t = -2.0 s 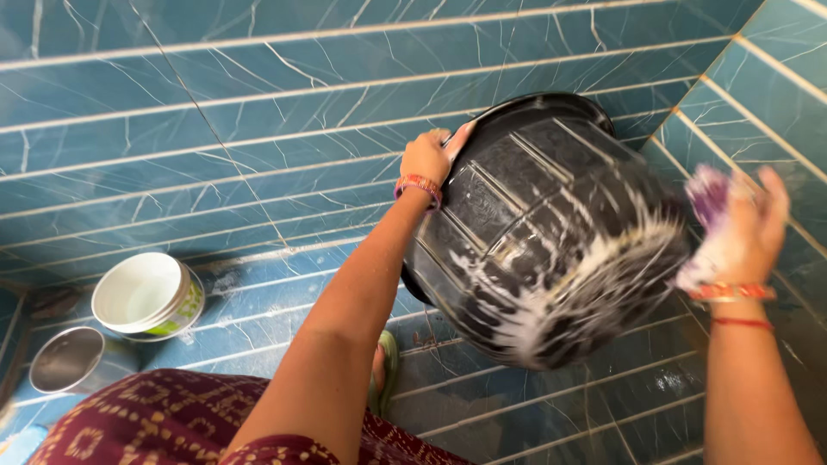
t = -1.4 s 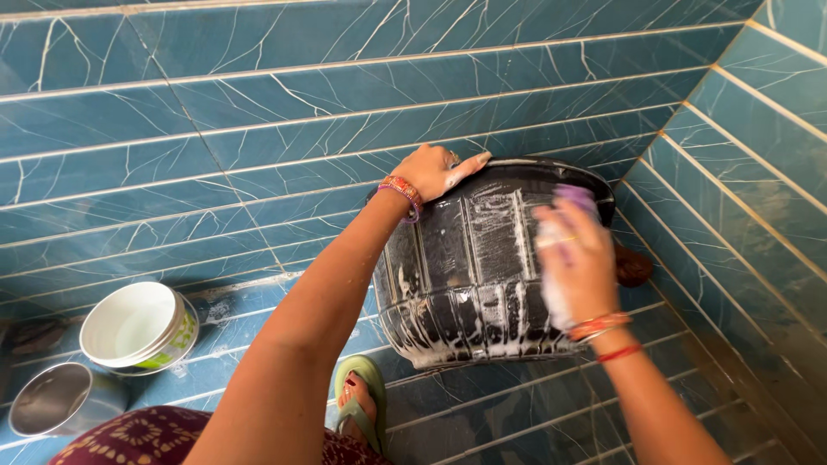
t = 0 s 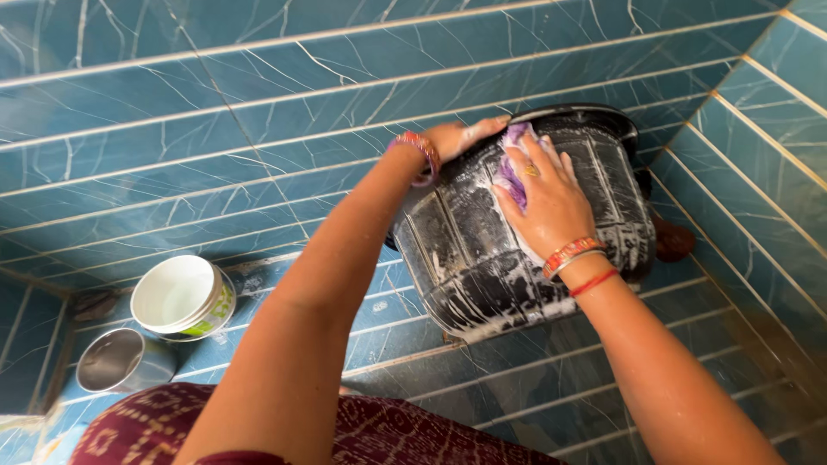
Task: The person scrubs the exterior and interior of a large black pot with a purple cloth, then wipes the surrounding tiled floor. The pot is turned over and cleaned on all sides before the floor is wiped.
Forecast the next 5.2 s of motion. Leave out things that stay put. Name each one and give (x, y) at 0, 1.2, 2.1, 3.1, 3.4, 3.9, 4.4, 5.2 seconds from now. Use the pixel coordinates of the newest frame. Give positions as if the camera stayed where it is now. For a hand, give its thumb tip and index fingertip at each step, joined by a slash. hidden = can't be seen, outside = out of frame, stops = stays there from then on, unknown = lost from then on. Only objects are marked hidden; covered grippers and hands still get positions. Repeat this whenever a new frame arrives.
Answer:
large black plastic tub: (519, 225) (563, 239) (536, 228) (526, 226) (532, 218) (560, 236) (538, 210) (532, 203)
purple scrubbing cloth: (517, 168) (544, 221) (549, 178) (637, 228) (639, 193) (444, 231) (666, 225) (639, 194)
left hand: (504, 120)/(485, 147) (595, 143)/(565, 161) (516, 134)/(504, 155) (480, 146)/(485, 134) (483, 136)/(483, 125) (517, 152)/(512, 160) (492, 133)/(496, 127) (494, 134)/(504, 123)
right hand: (497, 190)/(511, 149) (543, 234)/(547, 207) (548, 214)/(554, 185) (640, 188)/(637, 175) (635, 173)/(639, 157) (427, 255)/(424, 236) (678, 204)/(676, 192) (632, 190)/(638, 168)

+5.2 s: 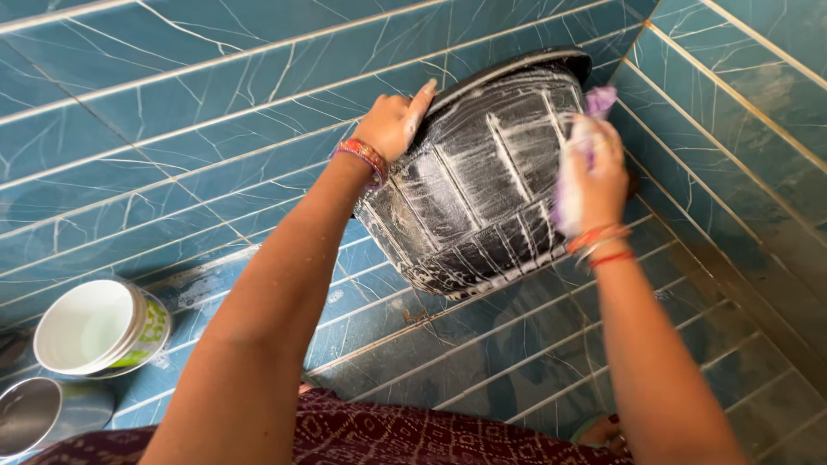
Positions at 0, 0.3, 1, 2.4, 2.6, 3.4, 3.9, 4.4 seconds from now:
large black plastic tub: (476, 176) (463, 190) (473, 210) (462, 198) (462, 202) (496, 254) (498, 238) (518, 218)
purple scrubbing cloth: (579, 155) (561, 168) (545, 175) (412, 190) (452, 181) (669, 303) (479, 210) (562, 195)
left hand: (425, 107)/(436, 93) (400, 118)/(404, 110) (521, 106)/(484, 113) (508, 103)/(485, 77) (514, 101)/(496, 70) (533, 156)/(508, 155) (525, 139)/(539, 102) (528, 119)/(527, 107)
right hand: (572, 151)/(576, 126) (556, 155)/(565, 128) (549, 141)/(554, 134) (386, 218)/(388, 176) (433, 200)/(440, 159) (723, 249)/(698, 239) (509, 168)/(479, 146) (578, 210)/(597, 185)

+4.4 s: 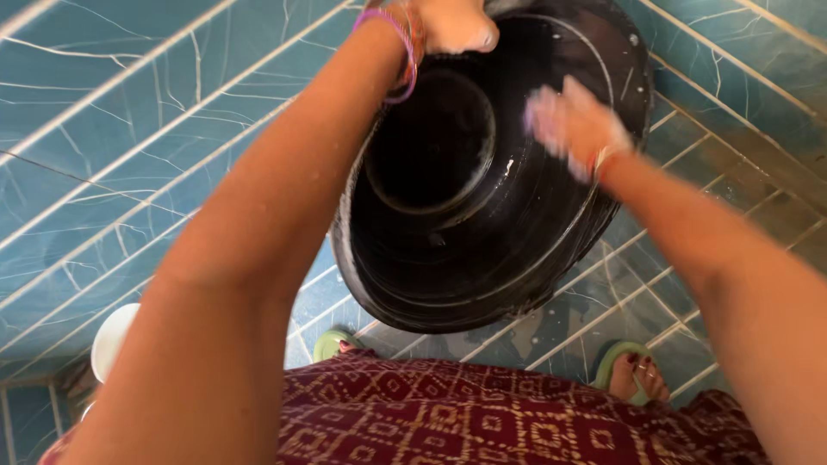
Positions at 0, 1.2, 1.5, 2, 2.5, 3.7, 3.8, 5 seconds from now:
large black plastic tub: (488, 165) (479, 186) (479, 182) (482, 180) (475, 190) (454, 220) (454, 212) (480, 201)
purple scrubbing cloth: (543, 119) (498, 129) (432, 246) (528, 170) (440, 107) (466, 37) (477, 34) (588, 36)
left hand: (467, 47)/(465, 31) (480, 48)/outside (501, 42)/outside (494, 39)/outside (508, 5)/outside (429, 80)/(433, 45) (427, 90)/(431, 42) (419, 117)/(432, 69)
right hand: (564, 132)/(581, 96) (468, 169)/(491, 141) (453, 210)/(444, 181) (495, 167)/(484, 140) (470, 90)/(464, 63) outside outside/(482, 3) outside/(609, 1)

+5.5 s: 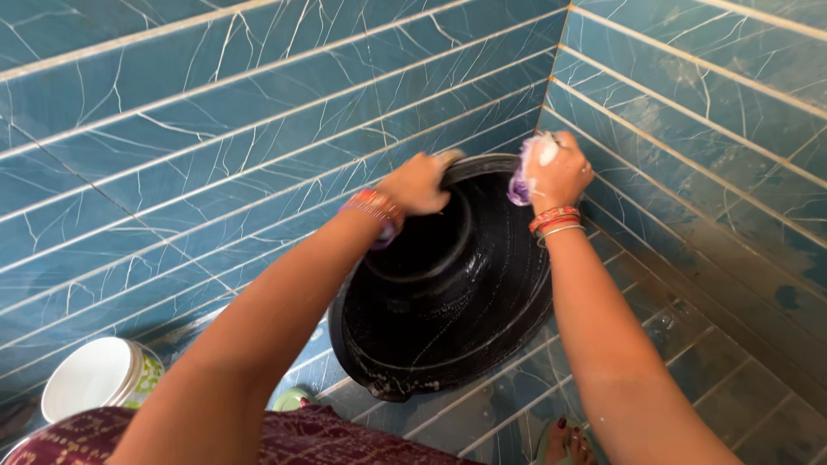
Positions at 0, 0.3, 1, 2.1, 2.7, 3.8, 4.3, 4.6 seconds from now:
large black plastic tub: (447, 276) (440, 278) (457, 273) (469, 281) (473, 275) (461, 259) (460, 251) (461, 247)
purple scrubbing cloth: (527, 171) (511, 167) (517, 171) (493, 171) (574, 195) (367, 285) (487, 227) (364, 316)
left hand: (438, 194)/(459, 157) (429, 181)/(458, 153) (435, 202)/(441, 161) (449, 187)/(478, 159) (452, 187)/(482, 153) (418, 173)/(442, 136) (424, 176)/(453, 132) (426, 174)/(452, 130)
right hand: (539, 135)/(547, 143) (524, 124)/(533, 138) (524, 132)/(531, 159) (504, 132)/(512, 134) (564, 187)/(581, 183) (369, 301)/(367, 280) (495, 249)/(479, 238) (350, 354)/(352, 320)

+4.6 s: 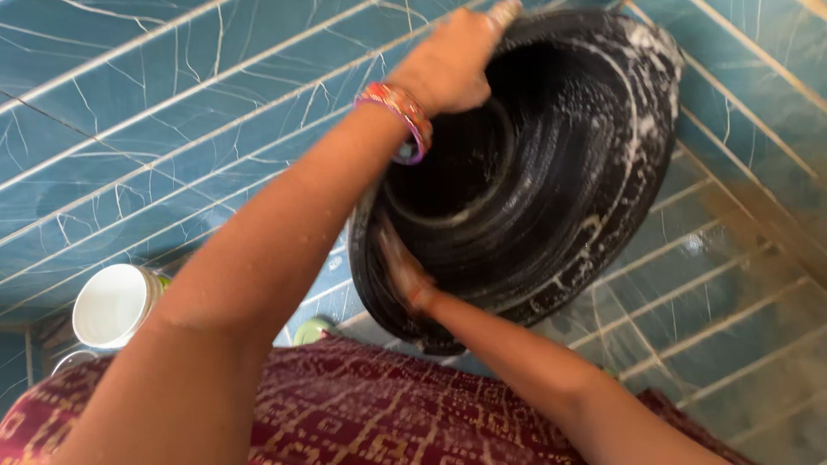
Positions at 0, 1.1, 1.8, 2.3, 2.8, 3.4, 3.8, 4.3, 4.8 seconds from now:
large black plastic tub: (514, 178) (518, 193) (525, 204) (524, 202) (493, 206) (502, 187) (508, 183) (515, 185) (506, 179)
purple scrubbing cloth: (393, 248) (457, 244) (460, 227) (515, 236) (582, 95) (735, 81) (423, 253) (639, 85) (480, 212)
left hand: (474, 74)/(517, 2) (461, 68)/(505, 0) (477, 74)/(524, 11) (482, 76)/(531, 7) (537, 47)/outside (616, 10)/(546, 62) outside/(518, 31) (586, 26)/(553, 46) (565, 4)/(539, 27)
right hand: (378, 288)/(380, 252) (463, 213)/(444, 210) (467, 244)/(426, 224) (504, 243)/(511, 225) (584, 52)/(533, 43) (788, 25)/(744, 33) (419, 260)/(414, 210) (628, 75)/(622, 73) (493, 235)/(463, 190)

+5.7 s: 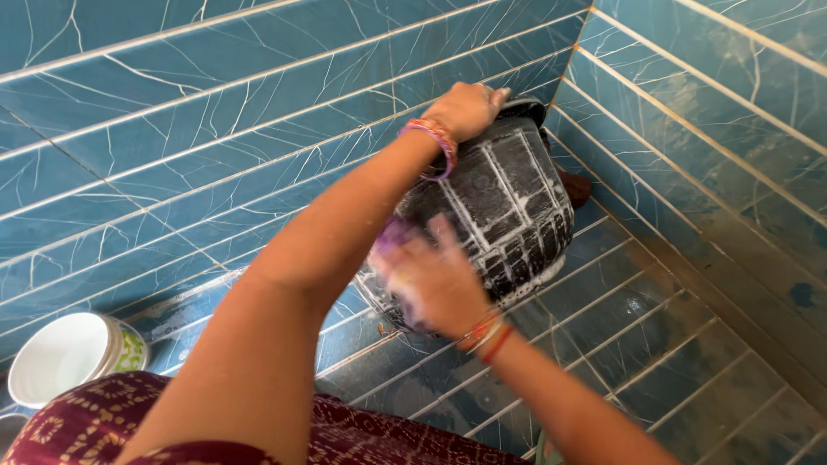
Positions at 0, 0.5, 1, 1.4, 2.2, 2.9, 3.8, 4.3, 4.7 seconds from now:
large black plastic tub: (468, 217) (449, 219) (456, 214) (427, 209) (424, 227) (455, 219) (439, 214) (416, 224) (419, 219)
purple scrubbing cloth: (395, 253) (540, 179) (474, 203) (540, 194) (531, 185) (373, 247) (375, 238) (534, 193) (364, 196)
left hand: (504, 88)/(489, 107) (497, 96)/(463, 99) (517, 89)/(493, 99) (446, 95)/(429, 102) (398, 126)/(386, 135) (481, 99)/(452, 132) (478, 78)/(455, 108) (388, 112)/(382, 136) (405, 102)/(390, 139)
right hand: (405, 273)/(394, 262) (524, 171)/(535, 147) (470, 220)/(466, 201) (539, 171)/(530, 160) (529, 175)/(521, 156) (371, 280)/(345, 259) (350, 269)/(342, 246) (520, 169)/(517, 160) (345, 245)/(337, 224)

